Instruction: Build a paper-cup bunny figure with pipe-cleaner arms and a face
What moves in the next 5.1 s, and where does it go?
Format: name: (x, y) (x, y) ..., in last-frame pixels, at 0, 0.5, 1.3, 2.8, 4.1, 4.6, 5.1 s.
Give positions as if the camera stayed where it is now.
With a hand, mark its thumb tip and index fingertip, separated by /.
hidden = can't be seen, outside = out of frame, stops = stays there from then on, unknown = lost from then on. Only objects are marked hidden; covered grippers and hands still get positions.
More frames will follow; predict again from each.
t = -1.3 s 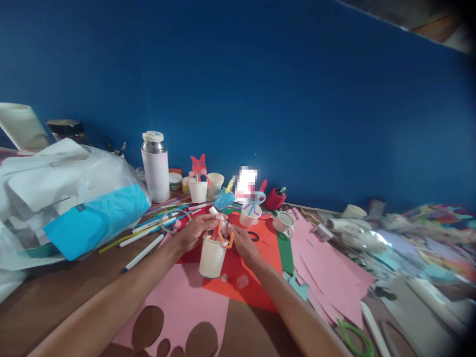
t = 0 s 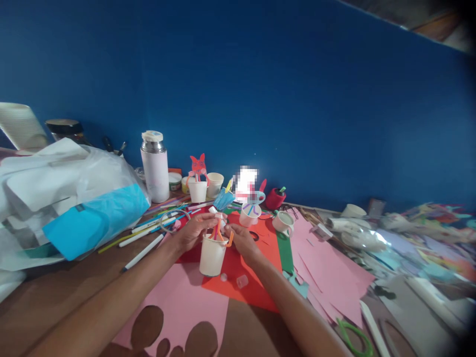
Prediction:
white paper cup with orange arms: (213, 256) (212, 257) (211, 255) (194, 265) (189, 273) stops
white glue stick: (218, 216) (218, 217) (218, 216) (219, 223) (224, 233) stops
left hand: (218, 222)/(225, 215) (218, 222)/(226, 215) (218, 222)/(225, 217) (213, 230)/(219, 230) (214, 240)/(220, 243) stops
right hand: (225, 226)/(225, 235) (225, 226)/(223, 235) (226, 225)/(223, 233) (240, 240)/(238, 232) (236, 229)/(230, 223) (234, 232)/(231, 229) (230, 235)/(229, 232)

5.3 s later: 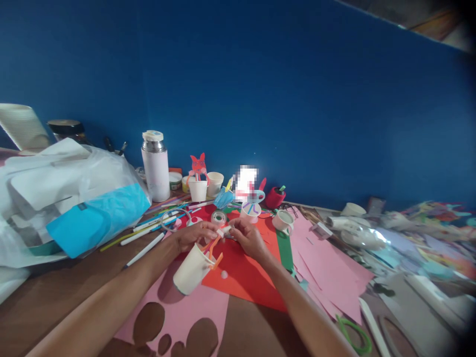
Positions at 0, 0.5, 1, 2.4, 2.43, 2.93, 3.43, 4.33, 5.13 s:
white paper cup with orange arms: (193, 270) (192, 257) (196, 255) (202, 255) (202, 256) (201, 258) (192, 250) (177, 236) (176, 238)
paper bunny face with green ears: hidden hidden hidden hidden hidden hidden (206, 235) (200, 235) (203, 263)
white glue stick: (225, 231) (242, 223) (230, 226) (234, 220) stops
left hand: (217, 238)/(222, 237) (211, 225)/(215, 223) (208, 222)/(212, 220) (213, 225)/(218, 225) stops
right hand: (231, 229)/(229, 226) (256, 219)/(255, 218) (243, 228)/(243, 226) (230, 256)/(224, 258) (230, 257)/(224, 260) (225, 275)/(223, 272) (232, 250)/(227, 252) (219, 240)/(218, 241) (223, 249)/(222, 252)

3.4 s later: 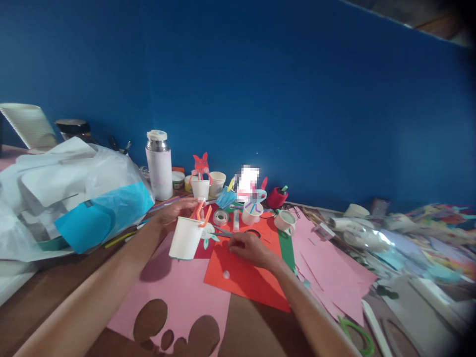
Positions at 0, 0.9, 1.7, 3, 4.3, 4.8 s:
white paper cup with orange arms: (195, 248) (180, 234) (179, 236) (195, 246) (188, 267) (188, 268)
paper bunny face with green ears: (208, 233) (203, 233) (205, 261) (218, 225) (231, 235) (231, 232)
right hand: (233, 248)/(229, 250) (221, 238)/(220, 240) (225, 247)/(223, 251) (240, 215)/(238, 213) (236, 232)/(240, 230) (237, 229)/(239, 228)

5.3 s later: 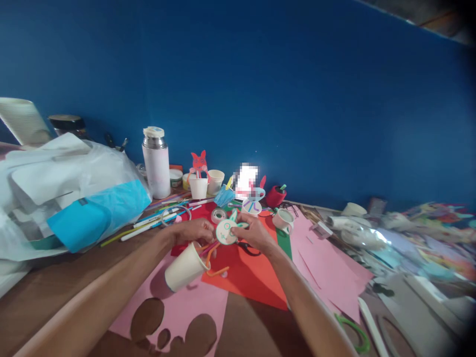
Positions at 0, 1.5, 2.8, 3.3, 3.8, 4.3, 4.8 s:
white paper cup with orange arms: (185, 267) (205, 259) (207, 263) (205, 262) (208, 261) (209, 263) (210, 265)
paper bunny face with green ears: (226, 231) (223, 216) stops
left hand: (210, 243)/(213, 247) (223, 225)/(220, 231) (224, 226)/(225, 232) (225, 224)/(226, 229) (226, 221)/(225, 227) (224, 230)/(227, 228) (224, 226)/(222, 229)
right hand: (233, 230)/(236, 229) (224, 225)/(227, 231) (225, 228)/(225, 231) (225, 227)/(224, 229) (227, 222)/(229, 225) stops

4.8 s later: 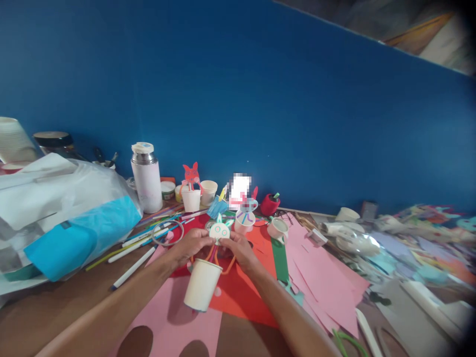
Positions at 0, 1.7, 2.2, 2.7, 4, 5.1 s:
white paper cup with orange arms: (202, 285) (207, 268) (206, 268) (205, 271) (205, 271) (204, 263)
paper bunny face with green ears: (219, 232) (209, 222) (210, 221) (208, 224) (209, 225) (214, 221)
left hand: (217, 241)/(214, 245) (212, 229)/(211, 234) (210, 227)/(209, 234) (212, 229)/(214, 227) (212, 234)/(214, 231) (193, 217)/(208, 223)
right hand: (220, 239)/(219, 242) (213, 246)/(218, 235) (212, 248)/(218, 233) (210, 250)/(216, 235) (211, 249)/(216, 233) (213, 243)/(220, 229)

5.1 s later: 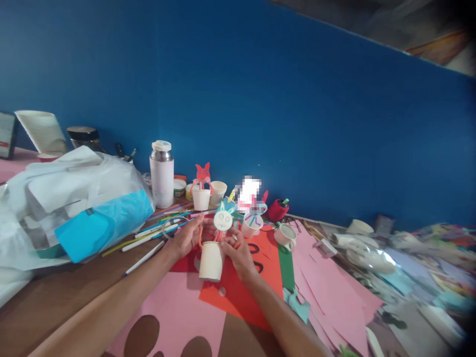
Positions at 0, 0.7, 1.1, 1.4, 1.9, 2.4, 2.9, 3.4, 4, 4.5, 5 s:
white paper cup with orange arms: (211, 261) (208, 258) (206, 246) (206, 249) (208, 250) (201, 236) (204, 235) (210, 239) (208, 227) (200, 216) (200, 216)
paper bunny face with green ears: (223, 220) (226, 217) (213, 206) (215, 208) (216, 209) (206, 197) (208, 198) (216, 200) (214, 190) (206, 183) (205, 184)
left hand: (204, 215)/(217, 222) (212, 242)/(215, 230) (205, 233)/(208, 219) (206, 235)/(209, 218) (206, 237)/(210, 218) (198, 224)/(201, 206) (200, 224)/(201, 205) (208, 229)/(207, 212) (207, 229)/(208, 218) (200, 218)/(197, 209) (198, 216)/(192, 205)
right hand: (222, 242)/(229, 230) (222, 241)/(229, 227) (229, 236)/(226, 231) (228, 236)/(225, 239) (231, 234)/(228, 243) (229, 237)/(227, 239) (217, 249)/(217, 236) (213, 252)/(215, 235) (218, 245)/(222, 229) (218, 247)/(219, 234) (218, 248)/(219, 235)

